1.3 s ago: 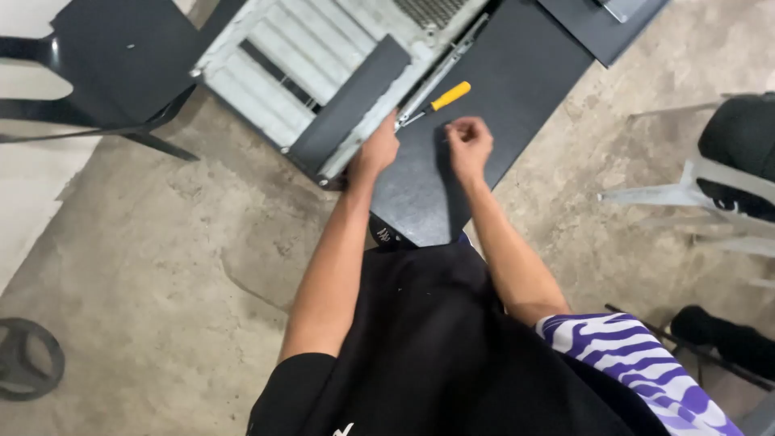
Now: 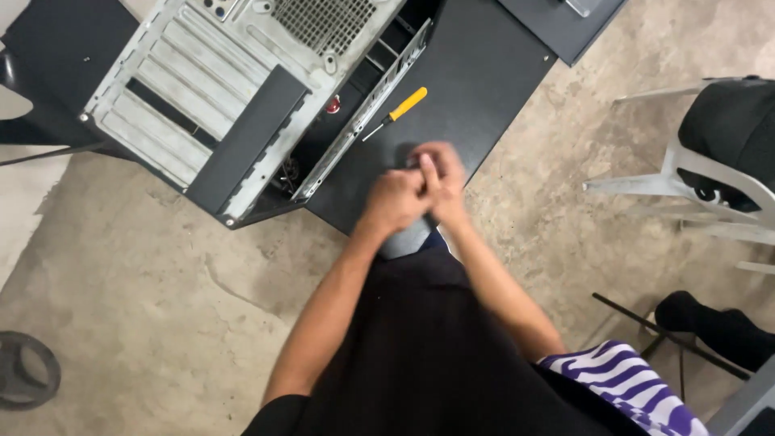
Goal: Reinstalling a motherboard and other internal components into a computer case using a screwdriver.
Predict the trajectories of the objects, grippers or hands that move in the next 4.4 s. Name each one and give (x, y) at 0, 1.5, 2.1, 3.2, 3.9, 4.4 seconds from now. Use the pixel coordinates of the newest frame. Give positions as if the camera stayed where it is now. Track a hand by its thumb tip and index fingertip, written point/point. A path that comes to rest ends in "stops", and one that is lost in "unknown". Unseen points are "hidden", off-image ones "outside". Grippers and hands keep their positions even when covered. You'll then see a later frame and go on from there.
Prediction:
yellow-handled screwdriver: (398, 113) (392, 145) (325, 177) (313, 191) (317, 178) (323, 177)
left hand: (442, 185)/(423, 192) (306, 206)/(245, 188) (307, 200)/(277, 187) (309, 200)/(280, 188) (319, 189)/(329, 184) (319, 184)/(331, 180)
right hand: (423, 152)/(413, 152) (383, 155)/(408, 117) (303, 199)/(310, 182) (292, 211)/(305, 201) (305, 199)/(305, 188) (305, 197)/(320, 181)

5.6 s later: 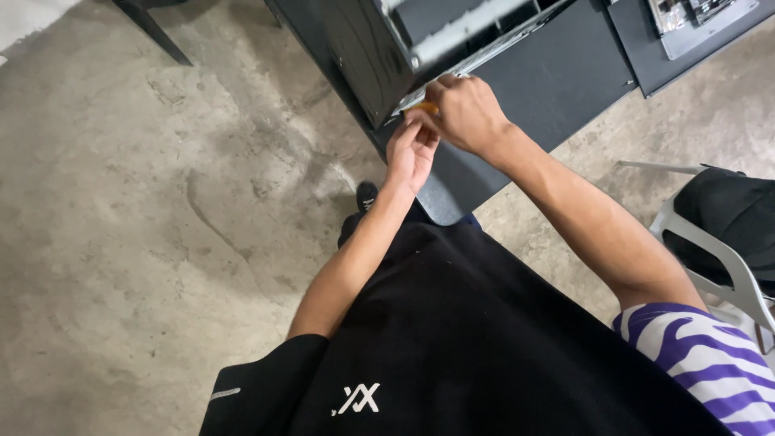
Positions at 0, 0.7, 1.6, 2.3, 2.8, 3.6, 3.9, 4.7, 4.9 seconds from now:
yellow-handled screwdriver: (423, 108) (404, 106) (404, 104) (404, 101) (401, 103) (406, 107) stops
left hand: (419, 120)/(417, 113) (441, 134)/(450, 137) (432, 133)/(435, 133) (403, 112)/(413, 104) (396, 108)/(411, 108) (405, 108)/(415, 108) (401, 107)/(413, 106) stops
right hand: (406, 114)/(438, 105) (423, 99)/(404, 95) (420, 106)/(410, 88) (401, 105)/(422, 101) (403, 105)/(405, 97) (403, 105)/(420, 104) (403, 111)/(405, 90) (417, 105)/(409, 94) (387, 125)/(407, 86)

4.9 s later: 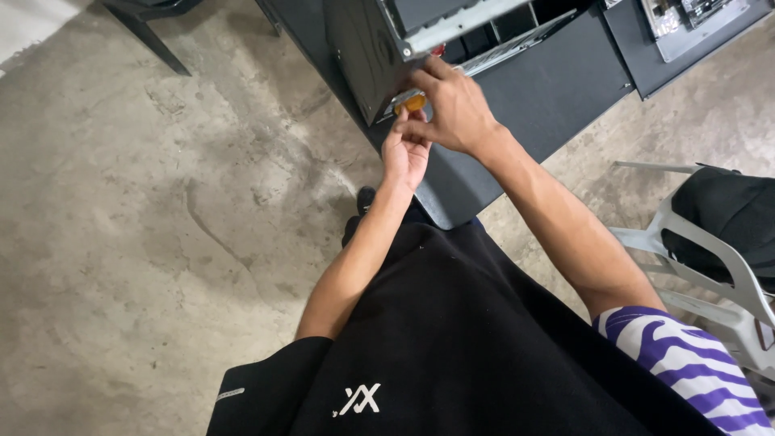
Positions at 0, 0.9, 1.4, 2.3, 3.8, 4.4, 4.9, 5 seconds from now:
yellow-handled screwdriver: (409, 105) (406, 102) (412, 103) (408, 103) (430, 122) (368, 202) (349, 166) (353, 169)
left hand: (403, 111)/(412, 106) (400, 106)/(411, 99) (407, 109)/(412, 105) (399, 103)/(403, 107) (418, 120)/(420, 119) (375, 185)/(369, 180) (351, 127)/(353, 122) (354, 124)/(358, 123)
right hand: (390, 128)/(409, 90) (419, 108)/(416, 96) (408, 111)/(409, 97) (400, 129)/(406, 95) (430, 132)/(426, 121) (386, 124)/(392, 118) (382, 124)/(387, 123) (380, 121)/(385, 121)

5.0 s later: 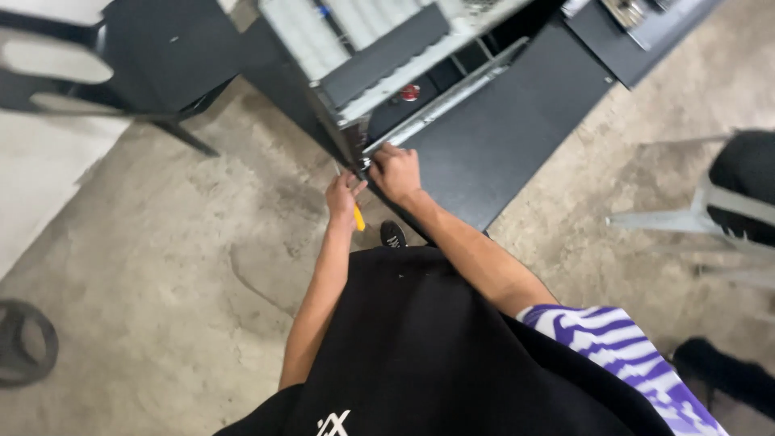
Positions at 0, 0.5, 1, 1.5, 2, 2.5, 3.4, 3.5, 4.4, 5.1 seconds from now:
yellow-handled screwdriver: (356, 212) (360, 209) (364, 210) (365, 212) (365, 213) (366, 215) (359, 278) (365, 296) (361, 275) (267, 176)
small silver screw: hidden hidden hidden hidden hidden (449, 171) (620, 87) (612, 81) (614, 78) hidden
left hand: (349, 173)/(353, 170) (352, 169)/(354, 167) (354, 168)/(359, 165) (357, 170)/(360, 166) (359, 170)/(362, 167) (365, 175)/(367, 174) (354, 248)/(358, 244) (358, 267)/(358, 264) (343, 253)/(351, 246) (264, 140)/(283, 140)
right hand: (370, 165)/(374, 165) (369, 167)/(373, 165) (373, 161)/(381, 160) (374, 159)/(380, 161) (376, 159)/(384, 161) (446, 150)/(444, 149) (613, 94)/(628, 86) (618, 84)/(629, 79) (592, 130)/(610, 122) (404, 140)/(401, 127)

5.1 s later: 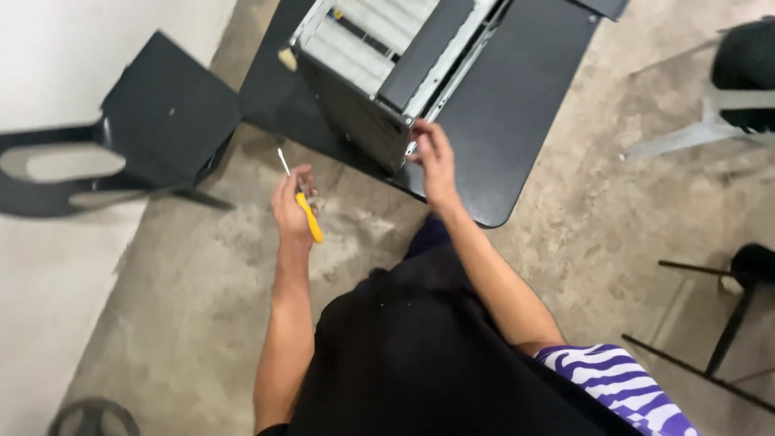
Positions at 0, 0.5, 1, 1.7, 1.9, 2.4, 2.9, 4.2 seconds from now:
yellow-handled screwdriver: (304, 206) outside (468, 7) (455, 3) (472, 6) (548, 1) (558, 1) hidden
open metal computer case: (394, 67) (403, 46) (399, 57) (367, 87) (366, 88) (368, 82) (374, 82) (411, 58)
left hand: (293, 174)/(309, 170) outside (514, 36)/outside (499, 15)/outside (503, 13)/outside (523, 23)/outside (522, 15)/outside (563, 9)/(578, 35)
right hand: (422, 134)/(414, 124) (397, 162)/(397, 171) (366, 194)/(358, 186) (479, 98)/(500, 82) (481, 95)/(497, 77) (491, 90)/(480, 72) (503, 94)/(488, 85) (591, 48)/(576, 49)

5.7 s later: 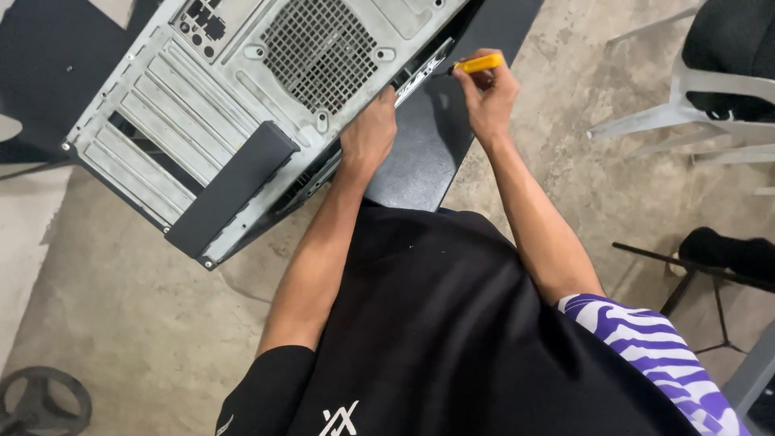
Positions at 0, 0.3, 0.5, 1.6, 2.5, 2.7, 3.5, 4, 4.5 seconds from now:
yellow-handled screwdriver: (470, 65) (470, 52) (498, 47) (477, 77) (464, 59) (463, 59) (456, 63) (449, 64) hidden
open metal computer case: (254, 103) (254, 104) (254, 103) (253, 106) (264, 117) (264, 115) (266, 109) (267, 107) (271, 101)
left hand: (379, 98)/(384, 105) (378, 95)/(386, 99) (379, 93)/(385, 105) (396, 97)/(393, 112) (399, 100)/(395, 132) (397, 98)/(408, 119) (404, 114)/(393, 97) (400, 118)/(395, 99) (384, 110)/(393, 107)
right hand: (455, 67)/(469, 60) (454, 54)/(469, 46) (481, 49)/(490, 39) (475, 77)/(466, 81) (448, 64)/(462, 57) (447, 66)/(462, 57) (447, 67)/(465, 55) (433, 76)/(460, 47) (446, 57)/(456, 60)

